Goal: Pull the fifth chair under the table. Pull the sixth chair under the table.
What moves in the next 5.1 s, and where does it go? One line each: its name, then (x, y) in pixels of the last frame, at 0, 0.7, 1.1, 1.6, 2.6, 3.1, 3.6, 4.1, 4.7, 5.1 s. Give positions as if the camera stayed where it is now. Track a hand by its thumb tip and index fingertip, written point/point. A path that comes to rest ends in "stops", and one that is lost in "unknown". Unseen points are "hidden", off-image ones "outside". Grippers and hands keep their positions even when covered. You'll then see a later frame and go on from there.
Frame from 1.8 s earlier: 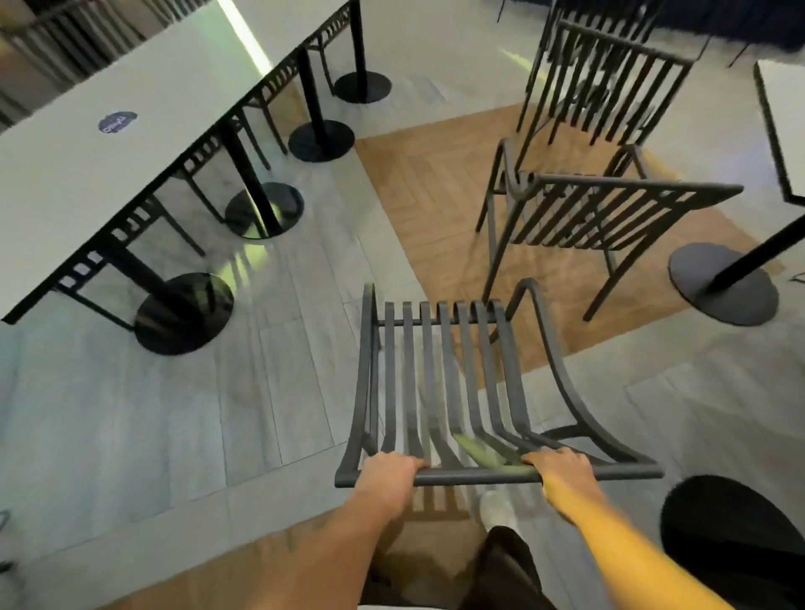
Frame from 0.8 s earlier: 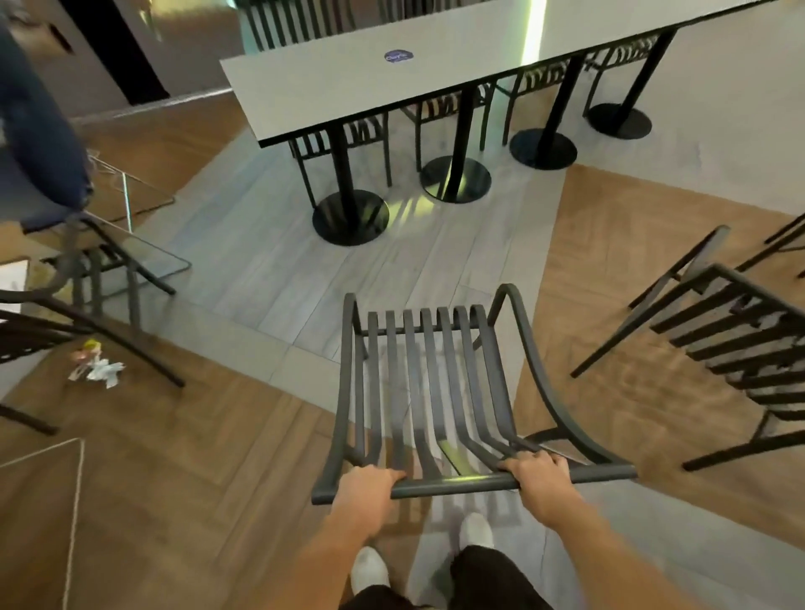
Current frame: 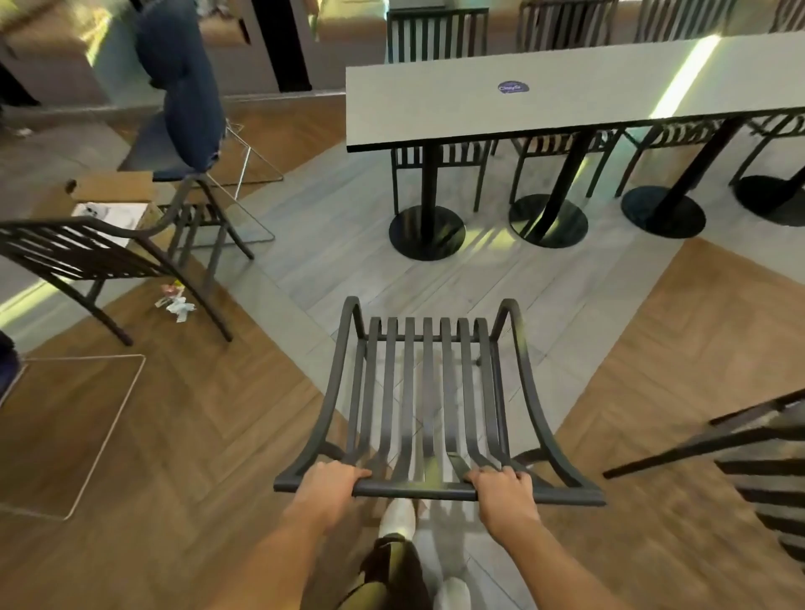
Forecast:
dark slatted armchair: (428, 402) (440, 306) (443, 268) (444, 244) (454, 237) stops
dark slatted armchair: (770, 465) (770, 465) (770, 465) (770, 465) (770, 465) (770, 465) (770, 465) outside outside outside
left hand: (350, 482)/(375, 461) (392, 311)/(409, 309) (414, 249)/(423, 247) (414, 218)/(426, 216) (448, 218)/(449, 225) (567, 282)/(554, 290) (792, 404)/(764, 408) outside outside outside
right hand: (500, 485)/(470, 469) (504, 306)/(482, 303) (508, 244)/(487, 244) (499, 214)/(485, 213) (511, 224)/(512, 226) (641, 324)/(640, 332) outside outside outside outside

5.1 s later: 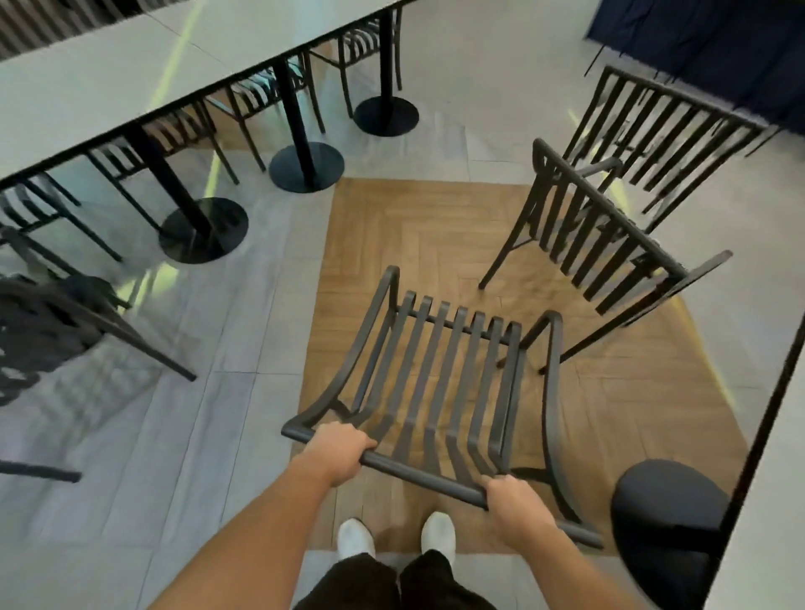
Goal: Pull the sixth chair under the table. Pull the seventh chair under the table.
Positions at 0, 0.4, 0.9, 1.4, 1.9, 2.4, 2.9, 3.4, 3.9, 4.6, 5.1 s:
dark slatted armchair: (440, 390) (411, 367) (373, 345) (329, 316) (282, 285) (243, 250) (218, 231) (203, 214) (225, 245) stops
left hand: (352, 453)/(369, 446) (349, 447)/(365, 437) (345, 419)/(360, 405) (302, 366)/(313, 358) (236, 290)/(247, 286) (182, 237)/(195, 235) (158, 215)/(166, 210) (167, 179)/(172, 176) (275, 172)/(271, 186) (515, 192)/(503, 202) (599, 188)/(601, 184)
right hand: (488, 506)/(479, 494) (488, 444)/(468, 433) (465, 363)/(451, 365) (408, 298)/(394, 305) (331, 233)/(309, 241) (268, 184)/(252, 195) (239, 166)/(224, 175) (227, 151)/(218, 148) (330, 179)/(333, 185) (574, 214)/(569, 213) (655, 230)/(660, 228)

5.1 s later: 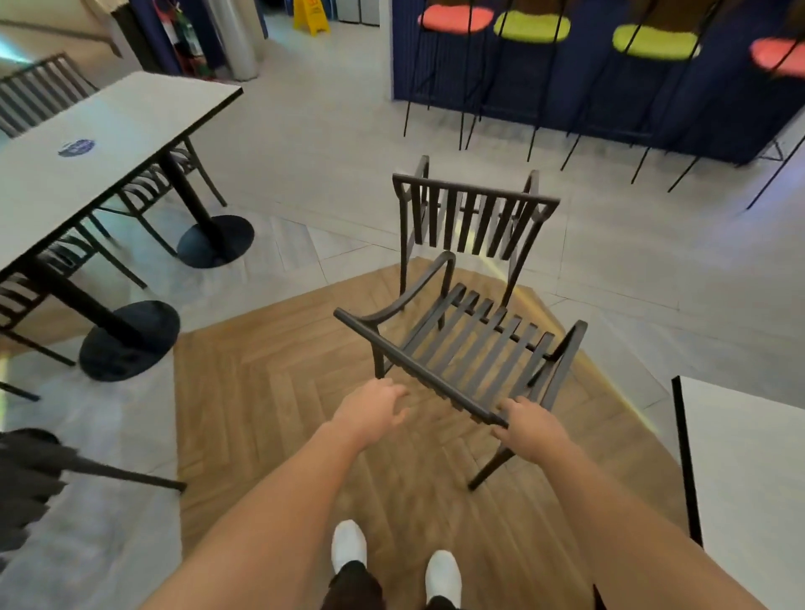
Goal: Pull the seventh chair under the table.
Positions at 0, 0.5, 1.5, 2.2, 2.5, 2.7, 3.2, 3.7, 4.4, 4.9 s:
dark slatted armchair: (472, 352) (467, 361) (437, 364) (343, 387) (291, 383) (266, 377) (215, 360) (168, 344) (145, 328) (156, 317)
left hand: (405, 405)/(409, 387) (386, 354)/(405, 343) (377, 385)/(385, 386) (338, 454)/(339, 447) (278, 437)/(282, 431) (245, 415)/(246, 414) (169, 374)/(175, 375) (115, 337)/(121, 338) (104, 310)/(104, 311) (156, 275)/(153, 276)
right hand: (490, 425)/(496, 407) (479, 424)/(481, 419) (507, 403)/(493, 406) (436, 370)/(431, 375) (370, 345)/(365, 353) (331, 330)/(325, 336) (254, 288)/(248, 295) (194, 257)/(186, 268) (166, 251)/(163, 251) (210, 229)/(212, 229)

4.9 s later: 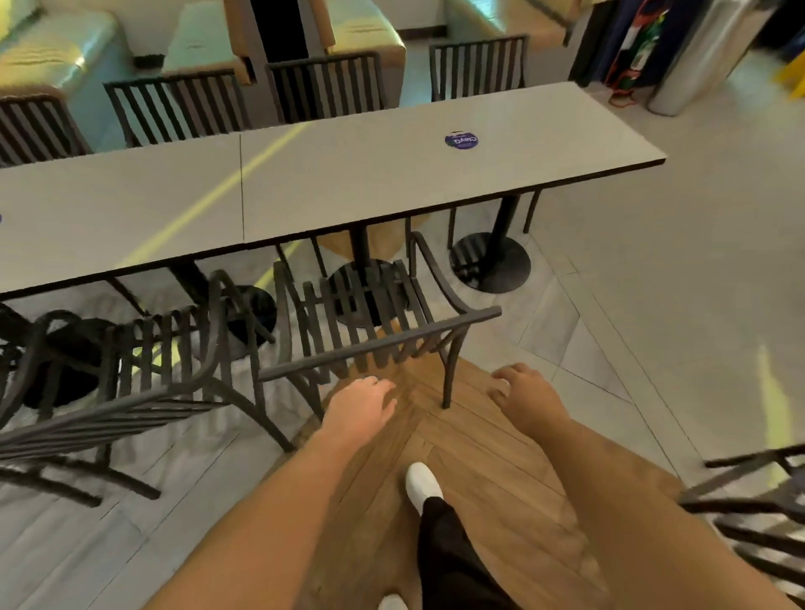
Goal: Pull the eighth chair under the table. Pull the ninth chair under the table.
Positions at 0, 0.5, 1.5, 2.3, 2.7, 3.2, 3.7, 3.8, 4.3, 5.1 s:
dark slatted armchair: (761, 516) (761, 516) outside outside outside (705, 340) (629, 272) (619, 260) (595, 233) (607, 134)
left hand: (395, 395)/(394, 381) (592, 556)/(585, 540) outside outside (769, 462)/(767, 465) (708, 392)/(706, 391) (635, 305)/(632, 308) (627, 293)/(624, 297) (609, 262)/(606, 264) (716, 193)/(702, 199)
right hand: (489, 386)/(492, 376) outside/(771, 598) outside outside outside outside (748, 300)/(712, 299) (735, 286)/(700, 285) (702, 248)/(675, 252) (769, 185)/(753, 189)

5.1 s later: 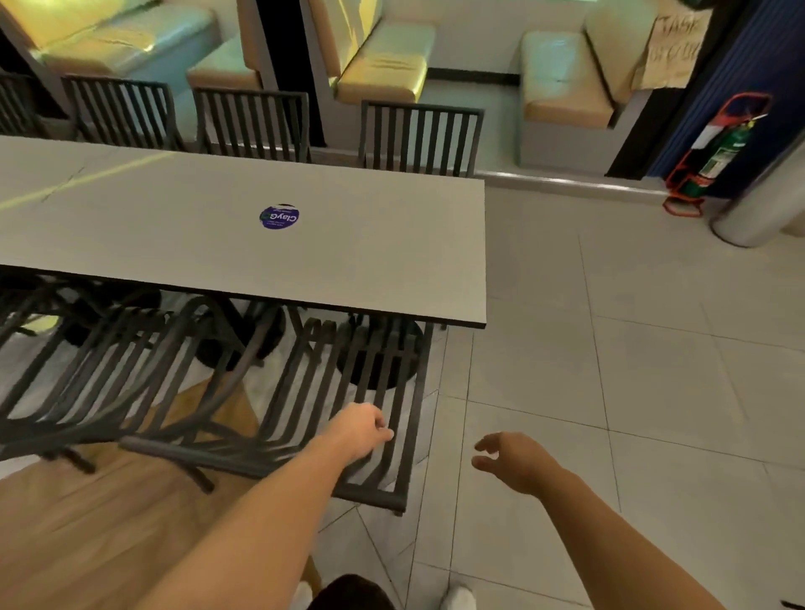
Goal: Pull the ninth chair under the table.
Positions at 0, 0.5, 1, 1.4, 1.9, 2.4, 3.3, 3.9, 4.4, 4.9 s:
dark slatted armchair: (420, 140) (420, 140) (420, 140) (420, 140) (420, 140) (420, 140) (420, 140) (423, 154) (417, 180) (409, 198)
left hand: (396, 428)/(390, 425) (493, 295)/(486, 303) (510, 193)/(503, 200) (526, 151)/(522, 159) (506, 107)/(506, 116) (460, 86)/(461, 96) (457, 89)/(463, 105) (445, 96)/(445, 115) (448, 107)/(446, 119) (459, 122)/(450, 132)
right hand: (480, 455)/(484, 444) (567, 317)/(566, 317) (579, 202)/(578, 206) (582, 167)/(582, 171) (544, 113)/(541, 118) (488, 70)/(485, 75) (438, 70)/(439, 75) (415, 88)/(407, 95) (401, 105)/(401, 115) (396, 111)/(396, 118)

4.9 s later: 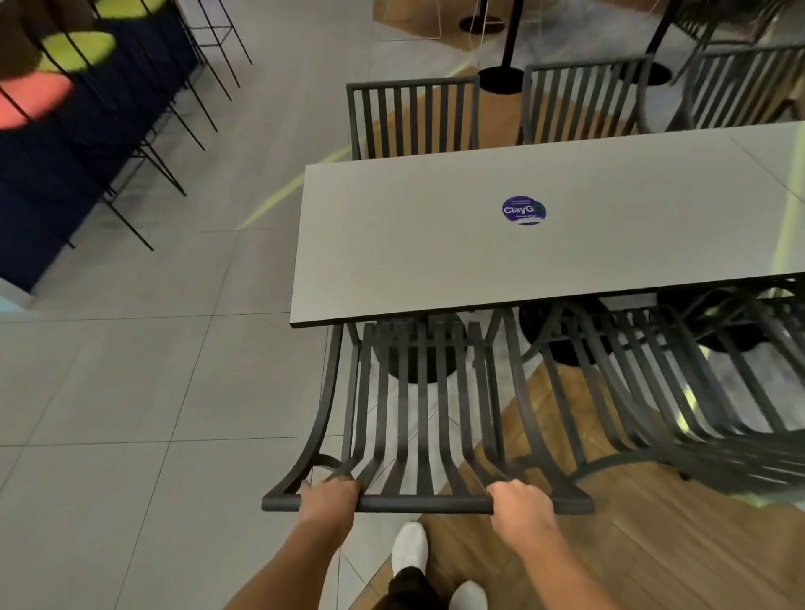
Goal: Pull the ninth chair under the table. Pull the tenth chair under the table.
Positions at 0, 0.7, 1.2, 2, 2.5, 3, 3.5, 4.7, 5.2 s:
dark slatted armchair: (421, 415) (432, 400) (433, 395) (429, 384) stops
dark slatted armchair: (667, 390) (667, 390) (667, 390) (667, 390) (667, 390) (740, 403) (741, 398) (723, 366) (740, 359)
left hand: (333, 503)/(353, 488) (372, 462)/(383, 450) (410, 458)/(404, 451) (714, 487)/(696, 488) outside outside outside/(788, 451) (784, 428)/(765, 391) outside
right hand: (497, 503)/(491, 493) (530, 441)/(506, 429) (514, 449)/(511, 427) outside outside outside outside outside outside

